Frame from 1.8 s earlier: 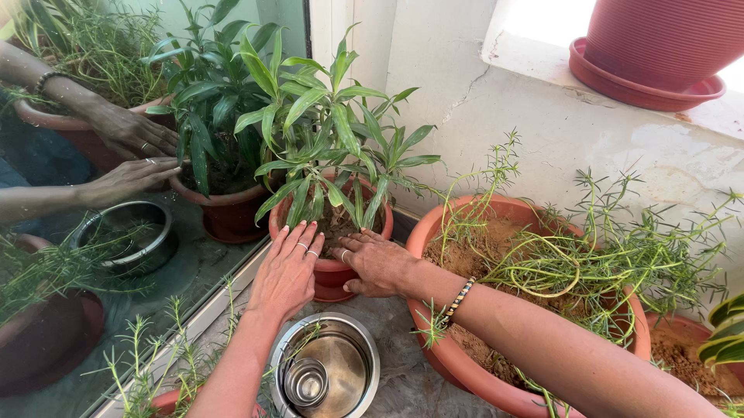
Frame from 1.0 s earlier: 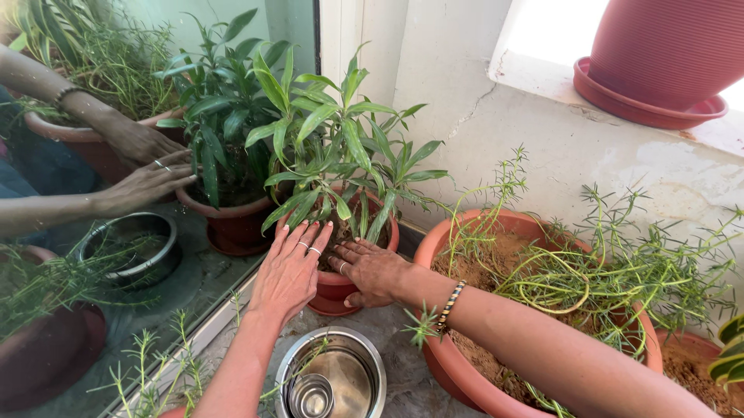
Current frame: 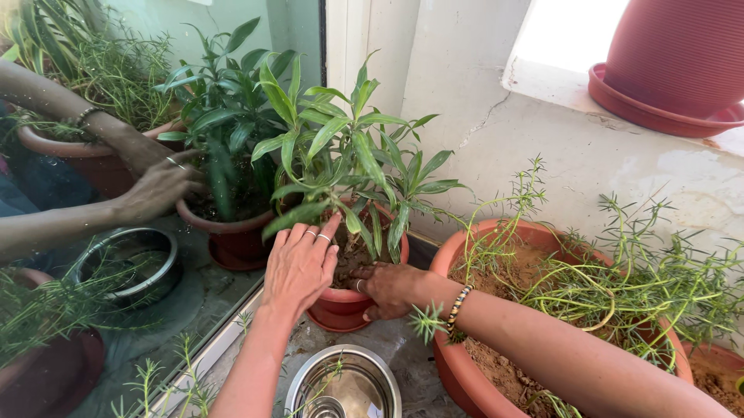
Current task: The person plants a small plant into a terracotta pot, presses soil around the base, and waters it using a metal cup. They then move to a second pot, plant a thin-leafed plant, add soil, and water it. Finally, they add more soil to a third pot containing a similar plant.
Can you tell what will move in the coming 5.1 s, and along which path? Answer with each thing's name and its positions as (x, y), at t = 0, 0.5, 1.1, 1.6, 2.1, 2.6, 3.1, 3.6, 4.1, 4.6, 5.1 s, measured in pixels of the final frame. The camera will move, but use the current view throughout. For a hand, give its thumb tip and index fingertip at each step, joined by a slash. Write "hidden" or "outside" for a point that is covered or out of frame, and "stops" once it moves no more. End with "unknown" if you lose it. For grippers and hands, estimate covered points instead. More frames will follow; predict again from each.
left hand: (333, 251)/(333, 215) (360, 260)/(402, 229) (315, 258)/(333, 232) (300, 278)/(322, 231) (302, 268)/(320, 226) stops
right hand: (366, 320)/(348, 280) (354, 322)/(349, 285) (341, 321)/(331, 275) (352, 316)/(357, 289) (321, 310)/(318, 262) (335, 322)/(326, 278) (359, 289)/(359, 288) (318, 287)/(319, 280) (336, 289)/(334, 287) (342, 275)/(329, 267) (312, 287)/(312, 270)

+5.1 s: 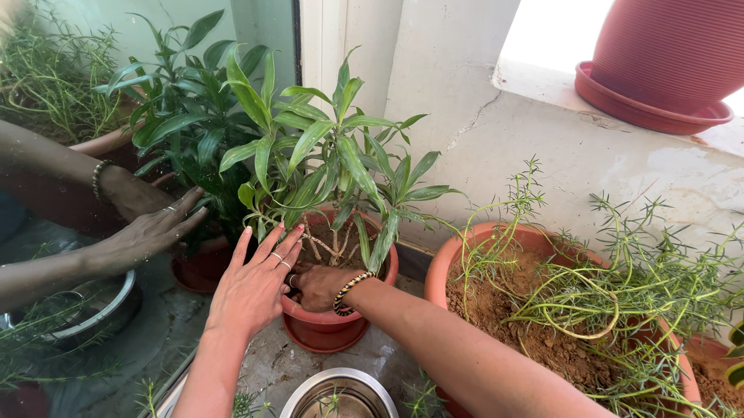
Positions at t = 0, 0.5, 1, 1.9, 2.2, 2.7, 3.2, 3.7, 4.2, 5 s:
right hand: (294, 304)/(292, 286) (315, 308)/(306, 302) (329, 290)/(313, 281) (323, 309)/(289, 301) (337, 302)/(320, 305) (314, 297)/(299, 277) (315, 299)/(313, 286) (335, 306)/(318, 307) (352, 297)/(343, 293) (343, 303)/(348, 297)

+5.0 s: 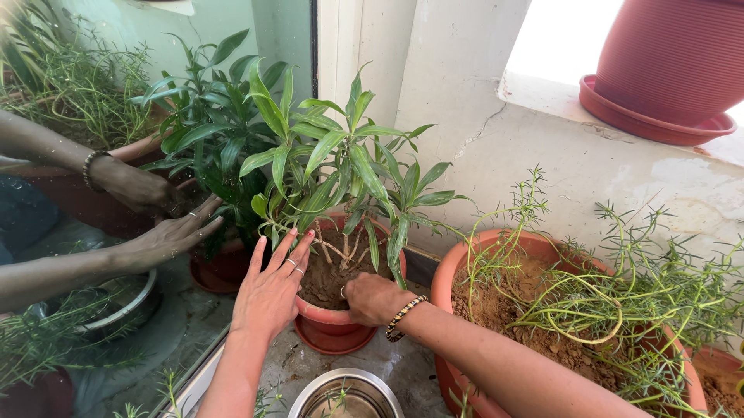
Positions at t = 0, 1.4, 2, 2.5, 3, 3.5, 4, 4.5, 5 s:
right hand: (354, 307)/(359, 301) (332, 306)/(348, 300) (345, 293)/(366, 277) (343, 289)/(361, 283) (312, 323)/(318, 315) (348, 327)/(348, 320) (347, 285)/(357, 260) (343, 286)/(357, 279) (344, 295)/(350, 294)

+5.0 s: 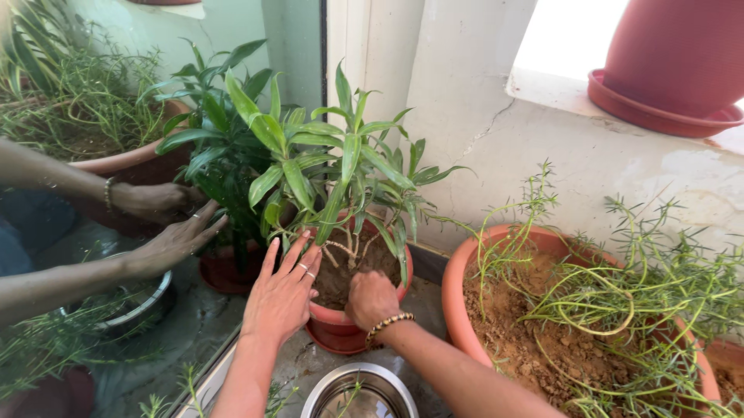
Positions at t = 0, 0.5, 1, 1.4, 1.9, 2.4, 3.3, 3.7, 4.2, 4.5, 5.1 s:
right hand: (354, 292)/(360, 291) (338, 277)/(361, 254) (351, 288)/(373, 262) (351, 292)/(359, 286) (360, 274)/(375, 269) (357, 293)/(361, 286) (361, 278)/(368, 278) (355, 307)/(344, 298) (350, 308)/(321, 304) (343, 305)/(326, 287) (308, 303)/(323, 285)

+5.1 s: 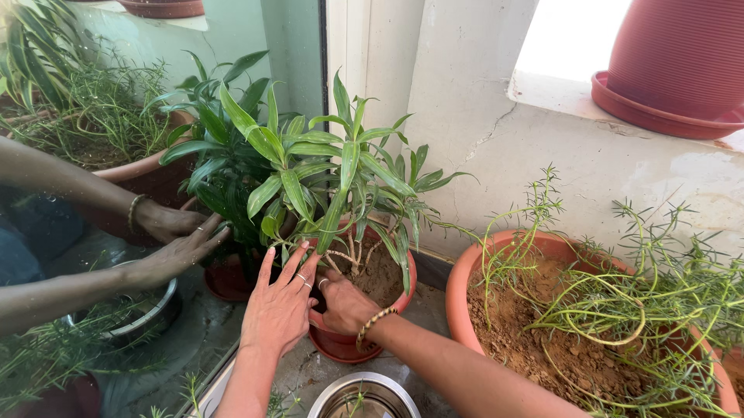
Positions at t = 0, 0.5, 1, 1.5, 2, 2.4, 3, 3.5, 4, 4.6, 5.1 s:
left hand: (313, 301)/(312, 262) (301, 300)/(305, 279) (299, 299)/(304, 276) (297, 304)/(296, 291) (300, 300)/(301, 282) (302, 298)/(306, 272) (299, 301)/(306, 270) (303, 296)/(310, 264) stops
right hand: (310, 314)/(326, 295) (311, 303)/(315, 291) (326, 315)/(333, 313) (315, 306)/(316, 287) (338, 316)/(341, 312) (362, 300)/(367, 292) (384, 277)/(373, 254) (379, 280)/(375, 261) (372, 302)/(372, 284) (384, 294)/(385, 286) (375, 302)/(376, 287)

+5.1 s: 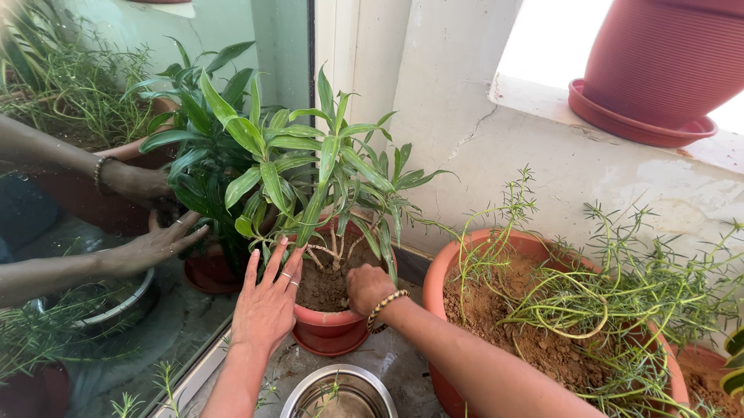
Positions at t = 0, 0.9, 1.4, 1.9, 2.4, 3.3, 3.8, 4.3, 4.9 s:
right hand: (356, 297)/(358, 282) (350, 300)/(332, 294) (346, 302)/(334, 292) (351, 308)/(320, 291) (361, 287)/(362, 275) (378, 278)/(371, 271) (372, 268)/(349, 240) (370, 287)/(369, 276) (345, 292)/(353, 276)

